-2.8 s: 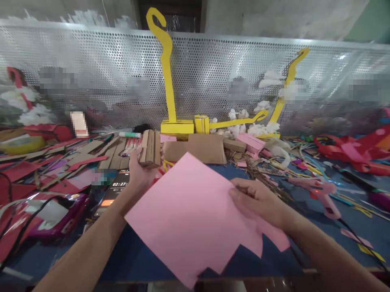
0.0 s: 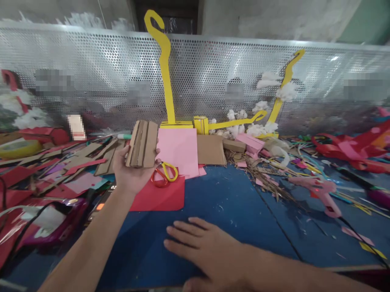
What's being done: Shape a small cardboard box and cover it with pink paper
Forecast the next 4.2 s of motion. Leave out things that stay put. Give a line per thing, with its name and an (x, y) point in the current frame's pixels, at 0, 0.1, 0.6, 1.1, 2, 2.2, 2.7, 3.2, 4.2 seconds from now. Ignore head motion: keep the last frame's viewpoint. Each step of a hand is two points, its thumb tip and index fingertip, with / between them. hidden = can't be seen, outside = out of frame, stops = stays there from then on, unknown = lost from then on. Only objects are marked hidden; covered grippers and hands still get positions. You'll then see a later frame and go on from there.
small brown cardboard box: (142, 144) (143, 145) (146, 145) (148, 146) (182, 167) (193, 174) (198, 165) (203, 164) (214, 179)
pink paper sheet with stepped edge: (179, 151) (179, 151) (179, 151) (179, 151) (195, 142) (200, 139) (186, 168) (188, 166) (204, 172)
left hand: (129, 145)/(145, 135) (131, 145)/(146, 136) (133, 145)/(150, 139) (136, 146)/(152, 139) (180, 165)/(182, 155) (194, 175)/(193, 167) (195, 180)/(201, 174) (201, 187)/(207, 174) (204, 190)/(206, 187)
right hand: (187, 280)/(167, 239) (212, 217)/(200, 195) (227, 226)/(211, 202) (232, 228)/(218, 202) unknown

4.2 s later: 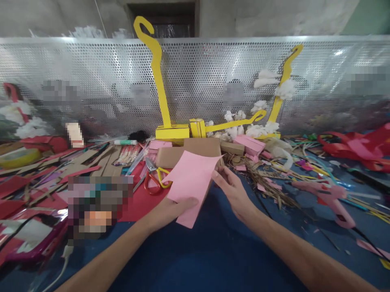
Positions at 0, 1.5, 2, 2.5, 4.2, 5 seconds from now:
small brown cardboard box: (208, 187) (184, 198) (189, 200) (192, 186) stops
pink paper sheet with stepped edge: (191, 181) (200, 176) (206, 173) (214, 165) stops
left hand: (196, 199)/(200, 194) (197, 206)/(198, 188) (192, 194)/(195, 180) (195, 201)/(189, 177) (180, 174)/(181, 173) (182, 178)/(178, 170)
right hand: (213, 172)/(211, 173) (218, 170)/(219, 172) (224, 166)/(226, 169) (231, 162)/(235, 165) (214, 176)/(219, 165) (217, 172)/(218, 164)

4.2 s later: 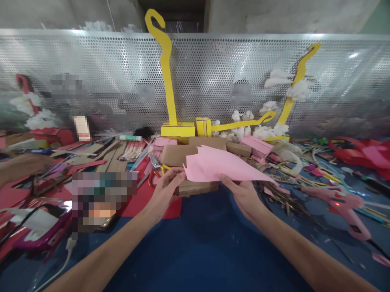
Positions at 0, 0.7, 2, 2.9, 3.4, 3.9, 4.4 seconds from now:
small brown cardboard box: (196, 187) (197, 186) (198, 186) (181, 192) (184, 195) (187, 198) (196, 202)
pink paper sheet with stepped edge: (221, 166) (224, 166) (223, 164) (224, 163) (225, 167) (226, 171) (224, 180)
right hand: (221, 176)/(226, 166) (225, 173)/(225, 164) (224, 171)/(221, 166) (163, 175)/(163, 185) (135, 184)/(135, 184) (130, 177)/(124, 176) (281, 142)/(263, 151)

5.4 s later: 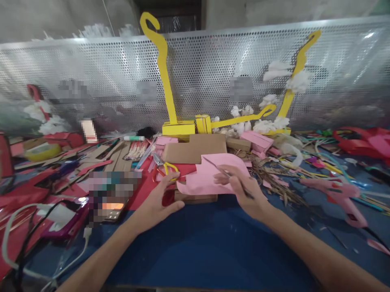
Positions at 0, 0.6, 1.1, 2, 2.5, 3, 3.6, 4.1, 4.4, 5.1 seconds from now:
slim metal craft knife: (228, 177) (232, 179) (236, 179) (235, 180) (234, 181) (220, 184) stops
left hand: (181, 200)/(179, 175) (176, 186)/(182, 185) (179, 194)/(183, 182) (180, 197)/(186, 178) (179, 197)/(186, 179) (180, 195)/(185, 180) (181, 196)/(185, 178) (179, 195)/(186, 181) (179, 197)/(186, 182) (180, 200)/(185, 183)
right hand: (230, 177)/(220, 168) (229, 186)/(218, 183) (232, 188)/(223, 185) (233, 188)/(221, 185) (232, 190)/(222, 188) (223, 192)/(208, 183) (223, 192)/(209, 184) (223, 195)/(208, 186) stops

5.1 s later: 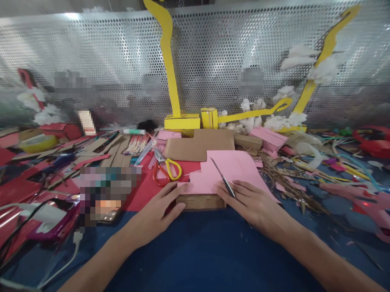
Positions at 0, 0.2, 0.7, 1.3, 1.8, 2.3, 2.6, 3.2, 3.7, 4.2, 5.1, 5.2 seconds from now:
small brown cardboard box: (202, 202) (202, 200) (202, 200) (202, 200) (202, 200) (213, 201) (213, 199) (212, 199) (209, 198) (209, 198) stops
pink paper sheet with stepped edge: (227, 171) (228, 170) (229, 171) (231, 171) (235, 170) (238, 171) (230, 169) stops
slim metal craft knife: (229, 189) (231, 188) (232, 187) (231, 188) (231, 188) (236, 190) (258, 181) (306, 227) (308, 228) (294, 190) (265, 190) (267, 190)
left hand: (183, 203)/(189, 183) (182, 204)/(192, 183) (181, 201)/(189, 183) (181, 201)/(190, 182) (189, 205)/(194, 187) (224, 217)/(215, 185) (215, 209)/(218, 186) (215, 207)/(220, 186) stops
right hand: (236, 200)/(217, 189) (236, 200)/(216, 187) (235, 197)/(217, 185) (235, 198)/(217, 187) (234, 199)/(218, 188) (234, 201)/(219, 189) (246, 185)/(236, 174) (290, 214)/(272, 199) (286, 210)/(270, 205) (279, 188)/(272, 183) (251, 182)/(249, 191) (252, 181)/(249, 192)

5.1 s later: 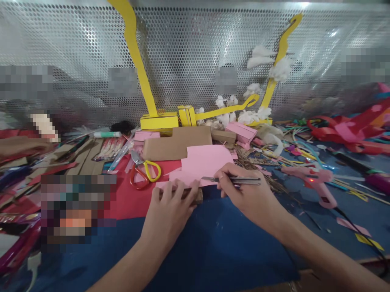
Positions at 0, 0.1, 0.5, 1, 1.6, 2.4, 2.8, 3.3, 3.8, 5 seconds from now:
slim metal craft knife: (232, 180) (233, 180) (231, 180) (226, 174) (229, 172) (230, 171) (227, 172) (226, 171) (223, 169) (210, 162)
right hand: (220, 174)/(219, 183) (220, 174)/(219, 184) (220, 174)/(219, 184) (216, 168)/(217, 180) (218, 167)/(219, 180) (219, 166)/(220, 177) (217, 168)/(220, 179) (217, 166)/(220, 179) (215, 166)/(218, 178) (210, 171)/(205, 171)

